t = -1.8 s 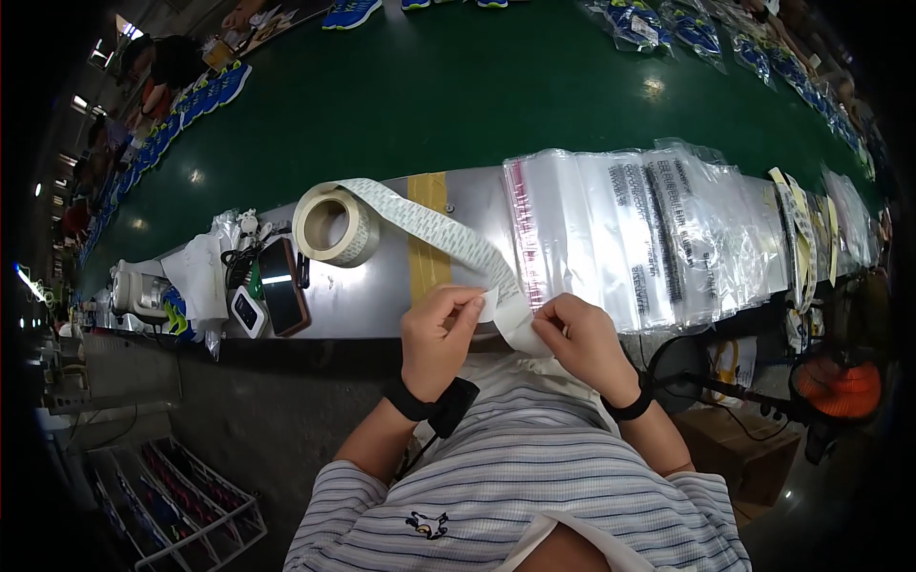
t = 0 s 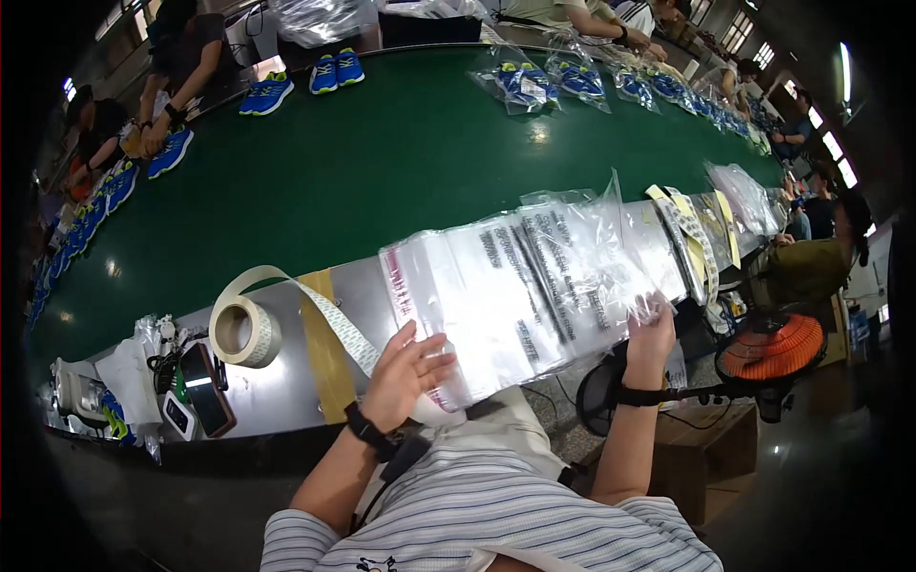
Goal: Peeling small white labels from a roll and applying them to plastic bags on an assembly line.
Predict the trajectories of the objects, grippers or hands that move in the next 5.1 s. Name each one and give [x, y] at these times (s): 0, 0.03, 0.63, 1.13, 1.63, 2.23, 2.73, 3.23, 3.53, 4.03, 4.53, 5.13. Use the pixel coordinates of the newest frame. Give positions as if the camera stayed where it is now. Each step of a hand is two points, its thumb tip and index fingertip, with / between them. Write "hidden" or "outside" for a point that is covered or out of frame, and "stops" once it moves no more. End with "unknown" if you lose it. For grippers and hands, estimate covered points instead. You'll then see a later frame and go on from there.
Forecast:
clear plastic bag: [472, 307] [472, 307] [472, 307] [472, 307] [471, 298] [483, 291] [487, 293] [600, 254] [585, 269] stops
small white label: hidden hidden hidden [395, 391] [428, 347] [465, 296] hidden hidden hidden hidden hidden hidden
left hand: [416, 344]/[418, 327] [407, 352]/[415, 335] [391, 386]/[362, 343] [403, 394]/[398, 379] [431, 387]/[420, 362] [448, 288]/[475, 292] [442, 279]/[464, 294] [398, 359]/[398, 336] [372, 394]/[336, 351] [409, 414]/[384, 361] [262, 366]/[265, 359] [418, 412]/[416, 398]
right hand: [664, 305]/[654, 294] [672, 310]/[664, 301] [422, 371]/[421, 362] [403, 388]/[404, 388] [443, 350]/[467, 340] [495, 316]/[495, 320] [481, 355]/[480, 331] [663, 302]/[650, 299] [611, 323]/[619, 306] [412, 386]/[410, 390] [463, 402]/[462, 406] [420, 408]/[422, 402]

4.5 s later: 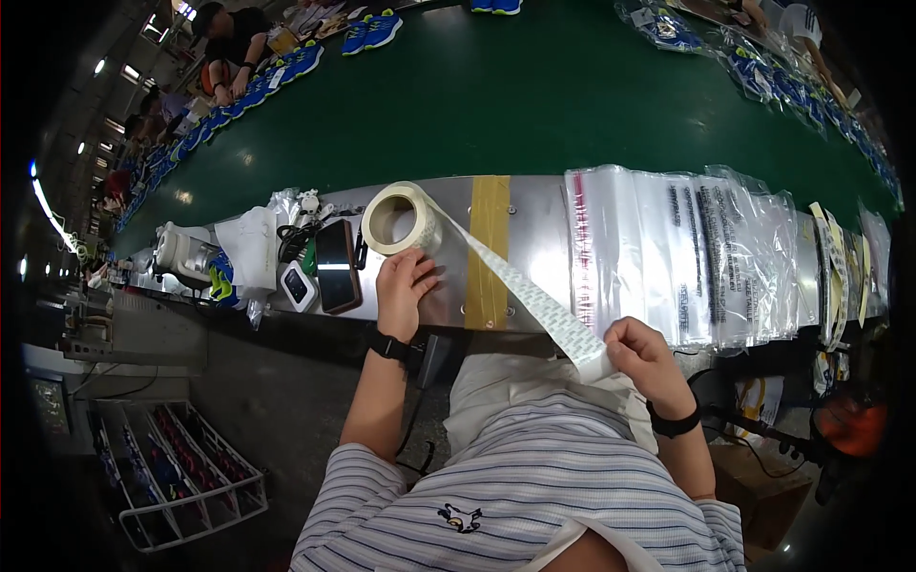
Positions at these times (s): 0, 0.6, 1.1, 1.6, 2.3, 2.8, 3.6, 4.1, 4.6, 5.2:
clear plastic bag: [644, 255] [644, 255] [644, 255] [646, 256] [662, 243] [752, 253] stops
small white label: hidden [559, 330] [563, 300] hidden hidden hidden hidden hidden hidden hidden
left hand: [410, 254]/[413, 249] [566, 341]/[567, 327] [551, 297]/[557, 285] [598, 324]/[587, 307] [634, 230]/[657, 258] [574, 269]/[576, 250] [542, 298]/[539, 275] [559, 306]/[560, 296] [567, 308]/[564, 303] [611, 366]/[610, 312]
right hand: [611, 346]/[608, 350] [568, 338]/[573, 332] [592, 322]/[608, 325] [679, 276]/[680, 282] [630, 320]/[650, 274] [790, 327]/[787, 320] [575, 314]/[580, 320] [575, 298]/[586, 310] [568, 308]/[574, 306] [632, 291]/[656, 281]

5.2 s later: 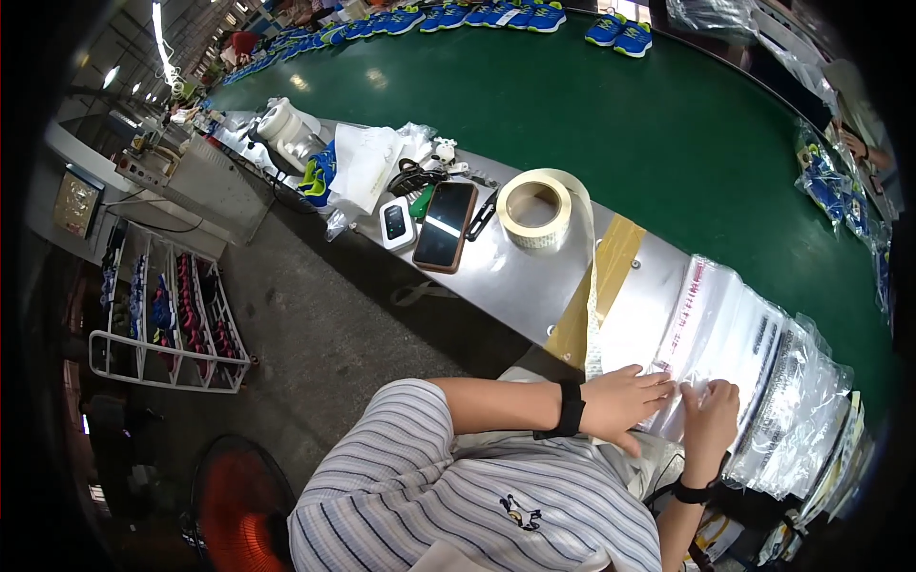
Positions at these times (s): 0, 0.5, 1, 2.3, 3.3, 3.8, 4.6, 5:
roll of white labels: [534, 210] [534, 210] [534, 210] [534, 210] [588, 206] [582, 204] [594, 206] [594, 206]
clear plastic bag: [720, 350] [725, 355] [731, 363] [798, 408] stops
small white label: hidden hidden hidden hidden hidden [616, 400] [639, 420] hidden
left hand: [642, 446]/[666, 399] [625, 438]/[649, 396] [726, 338]/[733, 368] [611, 348]/[632, 314] [534, 274]/[535, 262] [615, 405]/[622, 395] [637, 396]/[647, 374] [621, 435]/[647, 394]
right hand: [690, 389]/[713, 391] [673, 384]/[699, 384] [715, 392]/[712, 394] [759, 441]/[771, 431] [667, 454]/[664, 457] [619, 411]/[622, 408] [661, 390]/[665, 402] [708, 388]/[714, 394]

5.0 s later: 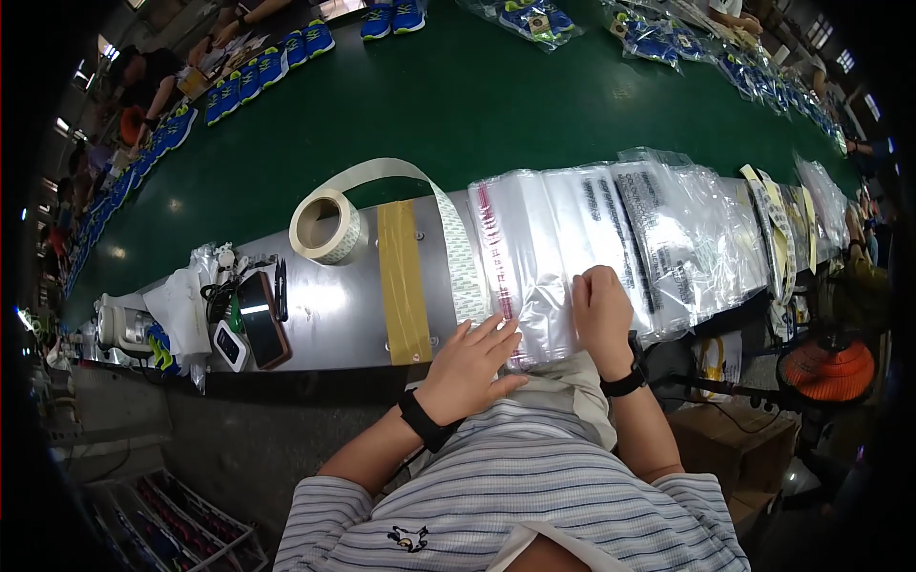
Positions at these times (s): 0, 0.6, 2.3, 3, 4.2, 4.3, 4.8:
clear plastic bag: [561, 262] [564, 262] [682, 240] stops
small white label: hidden hidden hidden [480, 349] hidden hidden [557, 255]
left hand: [521, 381]/[517, 332] [523, 332]/[523, 304] [467, 316]/[460, 276] [487, 348]/[481, 328] [526, 374]/[522, 331] [525, 379]/[519, 333] [543, 250]/[567, 256]
right hand: [574, 282]/[585, 283] [587, 280]/[593, 283] [611, 319]/[611, 298] [497, 351]/[486, 343] [539, 301]/[556, 290] [543, 299]/[559, 288] [586, 281]/[584, 286]

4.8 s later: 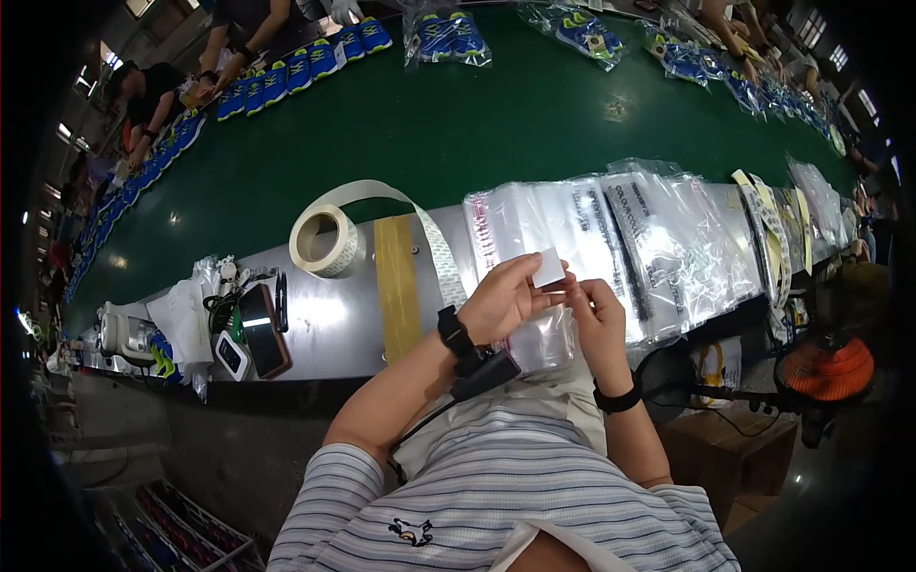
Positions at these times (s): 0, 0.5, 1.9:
clear plastic bag: [558, 267] [562, 262] [659, 252]
left hand: [532, 263]/[557, 268] [550, 248]/[581, 268] [454, 313]/[437, 280]
right hand: [576, 292]/[574, 298] [555, 327]/[565, 295] [492, 350]/[490, 350]

